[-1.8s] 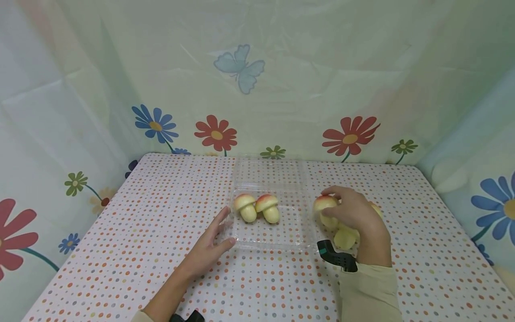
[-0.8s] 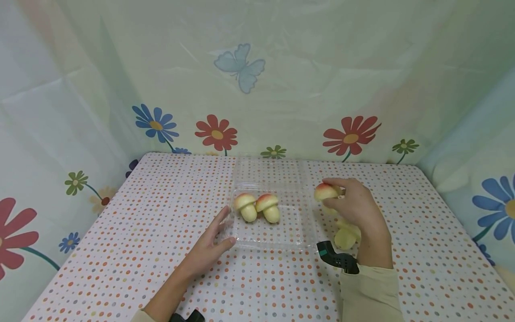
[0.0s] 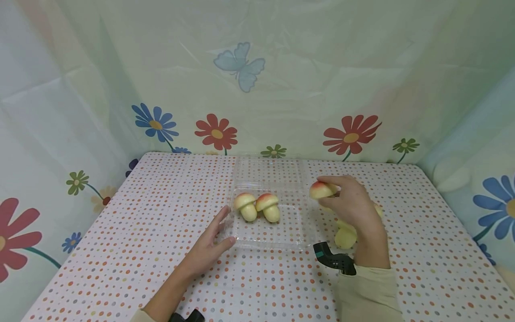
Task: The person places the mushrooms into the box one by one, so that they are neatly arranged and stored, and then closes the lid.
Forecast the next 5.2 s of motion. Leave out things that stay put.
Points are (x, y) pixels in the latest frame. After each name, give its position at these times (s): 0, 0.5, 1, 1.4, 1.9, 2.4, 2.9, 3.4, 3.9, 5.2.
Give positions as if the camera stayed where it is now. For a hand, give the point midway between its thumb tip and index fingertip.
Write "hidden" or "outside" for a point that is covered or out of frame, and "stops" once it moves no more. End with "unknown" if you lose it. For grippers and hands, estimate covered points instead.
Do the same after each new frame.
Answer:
yellow toy mushroom with red-tipped cap: (323, 194) (314, 194) (306, 194) (299, 196) (296, 197) (293, 199) (293, 202) (290, 204) stops
right hand: (329, 190) (319, 190) (311, 189) (306, 190) (302, 192) (299, 194) (300, 196) (298, 200) stops

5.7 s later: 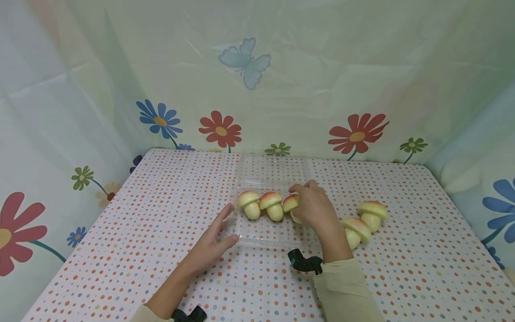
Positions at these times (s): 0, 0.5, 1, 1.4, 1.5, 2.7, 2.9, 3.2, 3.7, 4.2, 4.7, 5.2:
right hand: (305, 201) (305, 196) (306, 194) (308, 191) (309, 190) (326, 184) (331, 184) (338, 184) (347, 184) (354, 185) (363, 185) (369, 190)

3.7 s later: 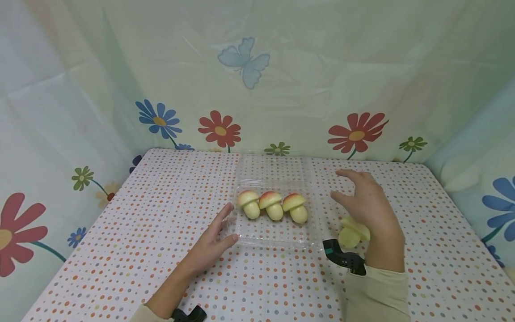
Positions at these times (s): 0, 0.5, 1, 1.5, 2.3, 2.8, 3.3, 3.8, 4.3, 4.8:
yellow toy mushroom with red-tipped cap: (372, 214) (372, 214) (372, 214) (372, 214) (372, 214) (372, 214) (374, 217) (370, 216) (371, 213) (368, 204)
right hand: (347, 183) (354, 184) (362, 184) (369, 189) (382, 194) (382, 200) (387, 201) (381, 203) (384, 198) (382, 192)

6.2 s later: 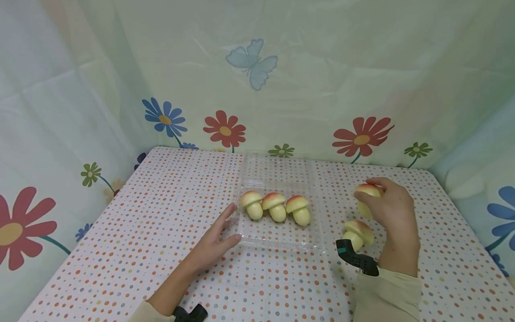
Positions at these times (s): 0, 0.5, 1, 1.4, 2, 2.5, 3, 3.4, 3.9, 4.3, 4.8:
yellow toy mushroom with red-tipped cap: (368, 199) (362, 198) (355, 197) (353, 196) (348, 195) (339, 195) (330, 194) (322, 194) (315, 195) (308, 197) (300, 199)
right hand: (376, 187) (371, 186) (363, 184) (360, 183) (353, 183) (344, 183) (334, 184) (327, 185) (320, 186) (314, 188) (304, 192)

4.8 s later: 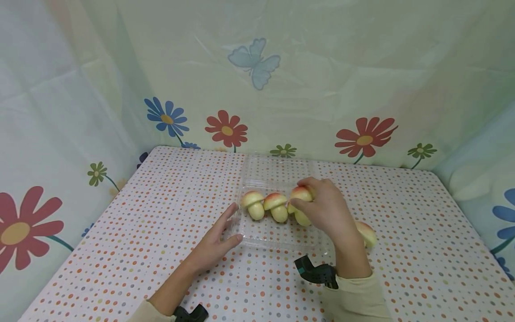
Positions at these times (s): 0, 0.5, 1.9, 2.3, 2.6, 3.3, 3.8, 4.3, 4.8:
yellow toy mushroom with red-tipped cap: (302, 199) (290, 205) (268, 221) (265, 224) (263, 226) stops
right hand: (306, 193) (295, 197) (273, 215) (269, 219) (268, 221) stops

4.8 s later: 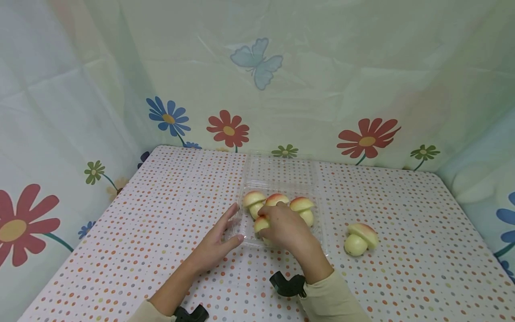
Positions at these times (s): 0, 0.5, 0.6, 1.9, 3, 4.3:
right hand: (271, 225) (271, 225) (271, 224) (295, 202) (337, 207) (364, 228)

